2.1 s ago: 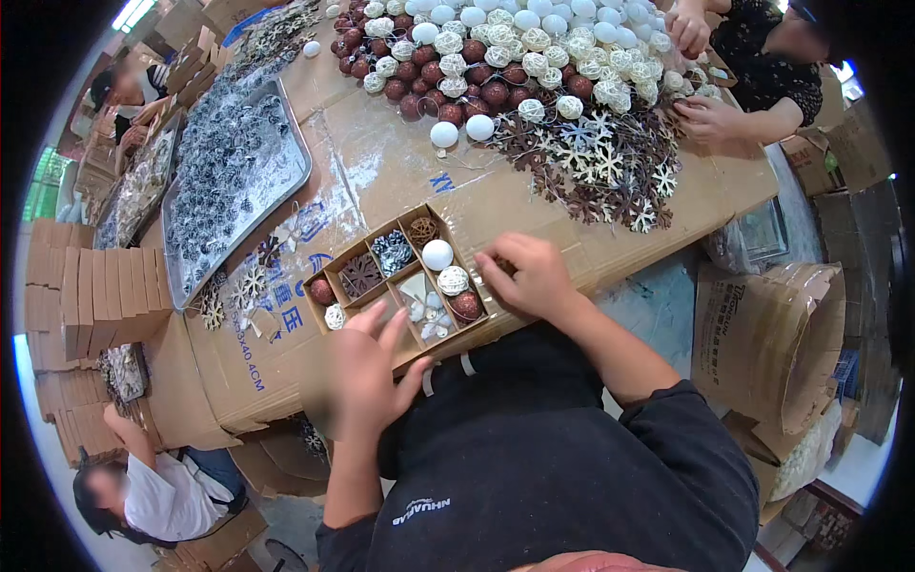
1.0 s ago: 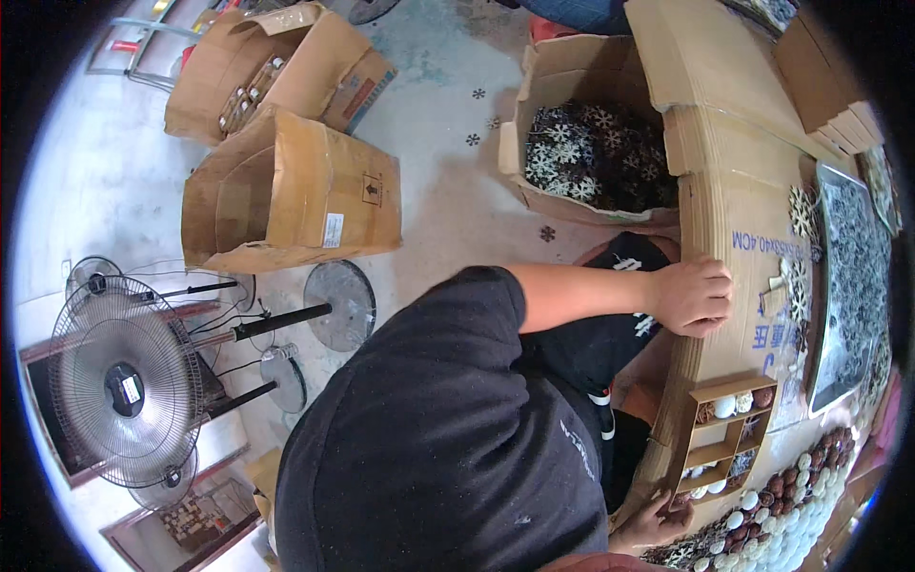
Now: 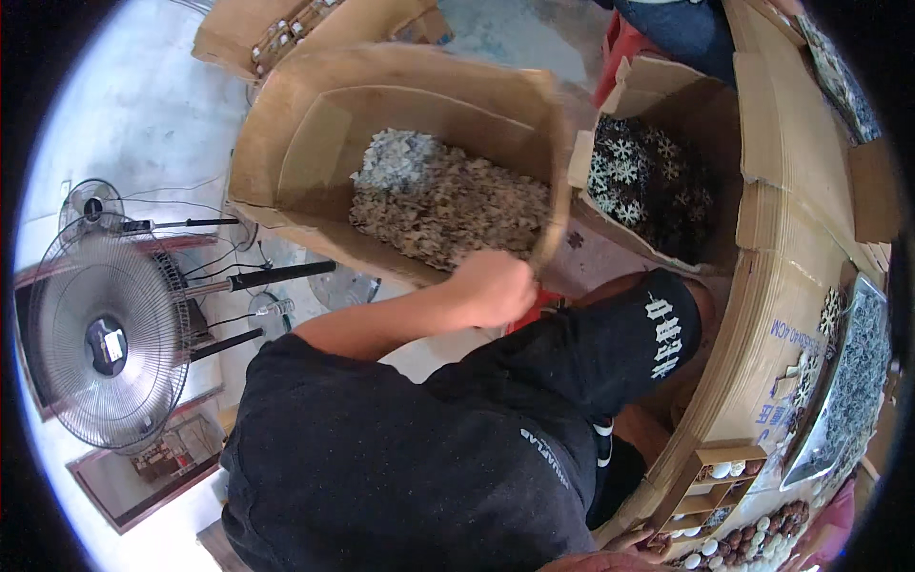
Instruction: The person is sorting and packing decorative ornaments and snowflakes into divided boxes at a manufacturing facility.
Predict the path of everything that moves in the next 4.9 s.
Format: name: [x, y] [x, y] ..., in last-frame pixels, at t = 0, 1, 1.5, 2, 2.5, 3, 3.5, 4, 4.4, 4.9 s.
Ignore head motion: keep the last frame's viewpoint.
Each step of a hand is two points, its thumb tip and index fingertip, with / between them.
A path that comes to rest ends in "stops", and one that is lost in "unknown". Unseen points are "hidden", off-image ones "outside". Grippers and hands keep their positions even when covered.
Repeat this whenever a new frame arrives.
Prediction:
large open cardboard carton of wooden angels: [400, 169] [540, 236] stops
bunch of white wooden angel ornaments: hidden hidden hidden hidden [440, 182] [470, 148] [425, 49] [809, 178] [797, 323] [801, 331]
left hand: [534, 290]/[505, 291] [467, 222]/[457, 195] [532, 224]/[522, 210] [523, 253]/[521, 236] [477, 218]/[482, 201] [471, 160]/[470, 161] [411, 49]/[418, 47] [785, 149]/[789, 142] [796, 320]/[795, 317] [808, 331]/[796, 299]
right hand: [643, 535]/[657, 548] [728, 274]/[771, 235] [777, 348]/[818, 331] [755, 326]/[807, 307] [751, 298]/[797, 265] [747, 494]/[771, 482] [635, 571]/[642, 567] [647, 550]/[652, 546] stops

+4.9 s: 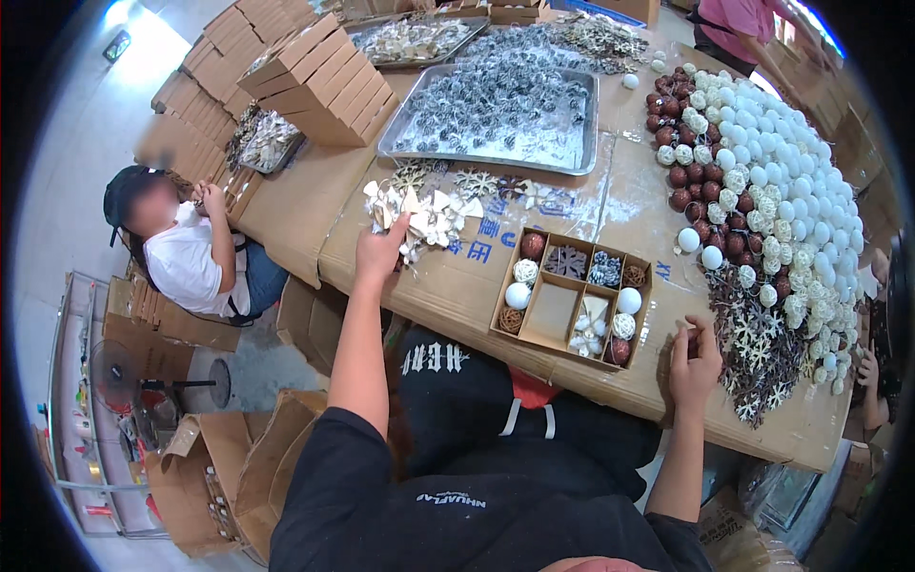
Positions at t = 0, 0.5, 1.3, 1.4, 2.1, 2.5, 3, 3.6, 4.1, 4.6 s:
divided cardboard box filled with balls, snowflakes and pinecones: [569, 297] [569, 297] [571, 294] [569, 289] [303, 77] [274, 36] stops
left hand: [406, 215]/[396, 226] [398, 219]/[362, 233] [493, 308]/[496, 291] [480, 299]/[483, 277] [225, 118]/[231, 107] [211, 79]/[217, 76] [245, 62]/[250, 71] [445, 383]/[437, 381] [492, 396]/[463, 352] [499, 380]/[472, 341]
right hand: [684, 330]/[689, 319] [682, 330]/[688, 317] [678, 330]/[682, 322] [679, 328]/[682, 323] [630, 348]/[633, 340] [637, 354]/[638, 346] [634, 363]/[639, 360] [619, 345]/[628, 350] [637, 343]/[640, 342] [642, 342]/[645, 339]

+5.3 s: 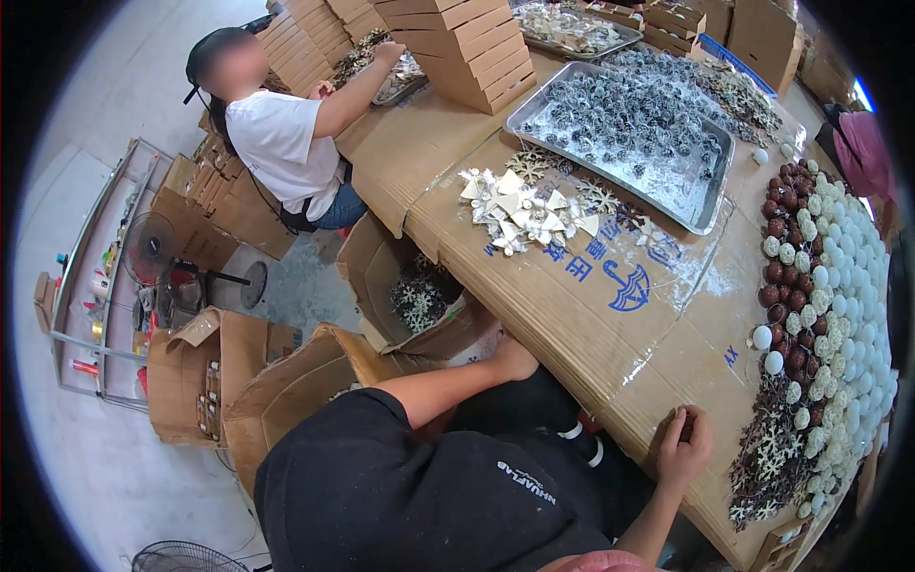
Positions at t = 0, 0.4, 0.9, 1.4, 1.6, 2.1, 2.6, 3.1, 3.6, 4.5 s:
divided cardboard box with two rows of balls: [781, 548] [781, 548] [781, 548] [781, 548] [781, 548] [781, 548] [781, 548] [781, 548] [781, 559] [796, 488]
left hand: [544, 344]/[546, 324] [551, 325]/[562, 310] [584, 293]/[597, 290] [552, 281]/[563, 274] [558, 277]/[567, 271] [563, 279]/[572, 274] [560, 300]/[570, 297] [557, 301]/[564, 296] [556, 308]/[563, 301] [564, 307]/[567, 292]
right hand: [684, 412]/[686, 411] [686, 410]/[687, 409] [682, 410]/[684, 412] [681, 411]/[686, 411] [678, 413]/[684, 411] [676, 409]/[681, 410] [675, 407]/[679, 411] [674, 408]/[678, 410] [759, 550]/[772, 551] [742, 527]/[755, 515]

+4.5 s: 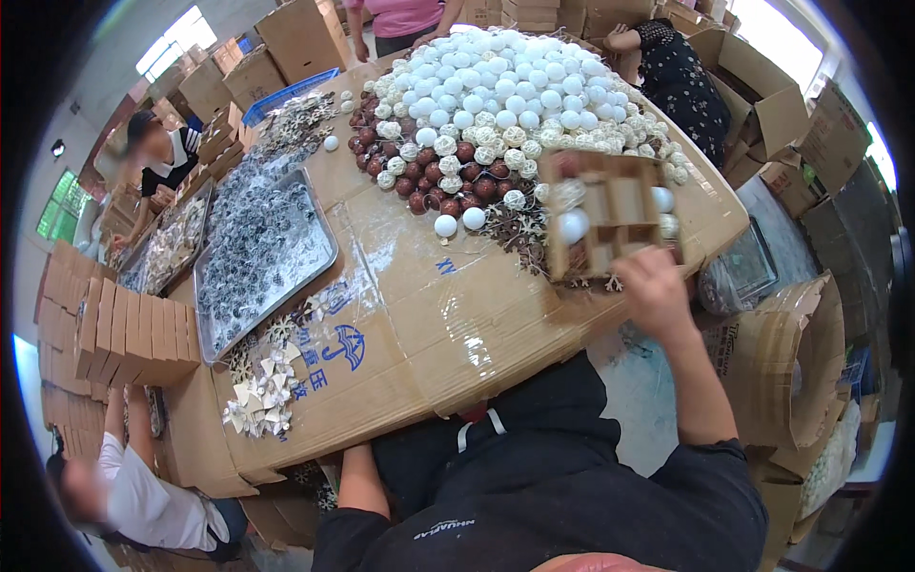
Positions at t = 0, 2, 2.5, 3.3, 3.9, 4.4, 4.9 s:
divided cardboard box with two rows of balls: [608, 214] [417, 326] [413, 327] [415, 329] [438, 359] [437, 350] [410, 344]
left hand: [371, 393]/[364, 382] outside [481, 258]/[507, 286] [467, 426]/[524, 408] [391, 389]/[410, 360] [408, 405]/[413, 393] [469, 378]/[447, 380]
right hand: [629, 284]/[619, 268] [473, 354]/[456, 344] [473, 353]/[453, 342] [476, 375]/[462, 349] [481, 350]/[496, 352] [509, 312]/[498, 302] [497, 312]/[493, 295]

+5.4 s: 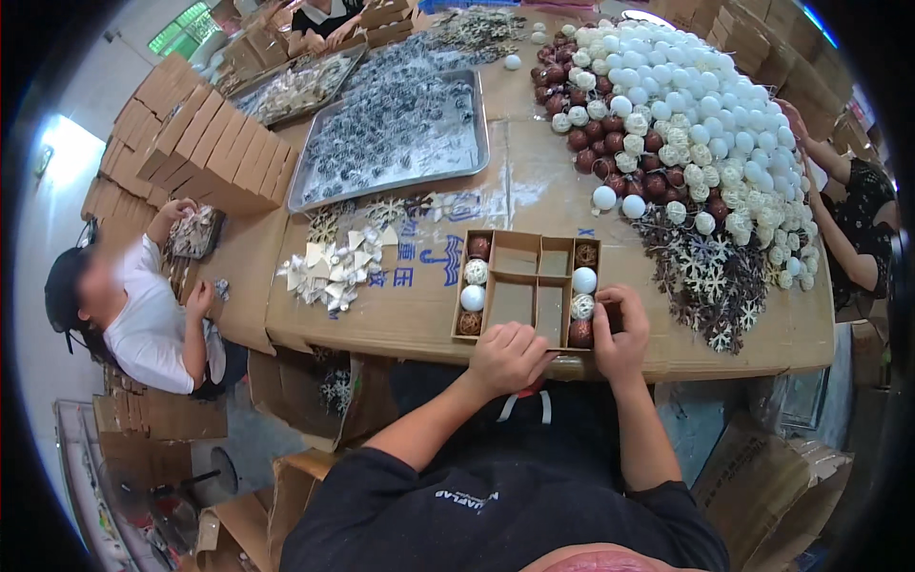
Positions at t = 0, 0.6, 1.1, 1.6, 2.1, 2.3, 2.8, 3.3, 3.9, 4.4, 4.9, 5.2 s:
white wooden angel ornament: hidden hidden hidden [299, 273] [292, 263] [285, 226] [478, 378] [527, 373] [522, 350] [535, 330] [548, 330] [541, 330]
left hand: [554, 354]/[538, 348] [565, 350]/[555, 341] [550, 364]/[544, 324] [318, 269]/[307, 258] [277, 224]/[285, 224] [278, 203]/[288, 194] [516, 343]/[528, 319] [550, 364]/[542, 302] [526, 326]/[540, 345] [535, 309]/[543, 316] [549, 340]/[553, 290] [559, 341]/[550, 325]
right hand: [604, 308]/[606, 298] [615, 306]/[615, 294] [618, 301]/[617, 289] [617, 300]/[617, 286] [614, 301]/[615, 289] [627, 302]/[629, 287] [519, 329]/[521, 318] [542, 280]/[547, 307] [536, 379]/[540, 363] [583, 311]/[584, 300] [567, 300]/[560, 285] [574, 299]/[573, 290]

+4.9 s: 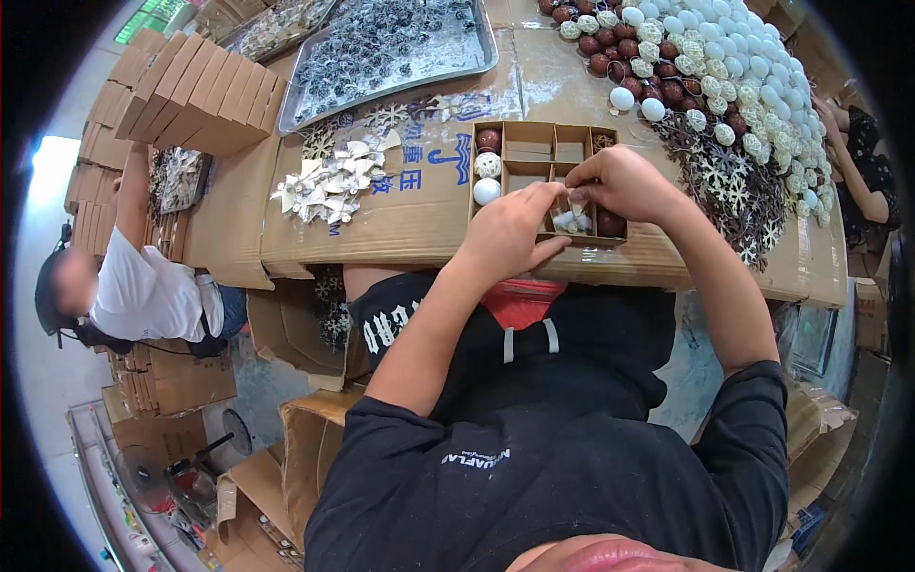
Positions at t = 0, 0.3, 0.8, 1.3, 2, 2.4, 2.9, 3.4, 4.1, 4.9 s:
white wooden angel ornament: [572, 217] [565, 215] [551, 210] [551, 210] [551, 210] [551, 210] [551, 210] [551, 210] [551, 210] hidden
white wooden angel ornament: hidden hidden [352, 157] [304, 100] [550, 275] [523, 278] [552, 258] [539, 250] [549, 217] [552, 207]
left hand: [564, 241]/[566, 185] [575, 242]/[564, 226] [354, 156]/[355, 144] [278, 85]/[290, 88] [528, 257]/[548, 234] [543, 293]/[527, 219] [542, 271]/[561, 269] [553, 269]/[545, 271] [533, 228]/[525, 231] [552, 240]/[535, 225]
right hand: [580, 199]/[570, 185] [586, 200]/[583, 192] [629, 226]/[630, 230] [611, 233]/[618, 237] [533, 250]/[536, 242] [521, 237]/[524, 244] [560, 230]/[569, 233] [570, 244]/[582, 245] [584, 206]/[584, 196] [560, 179]/[556, 165]

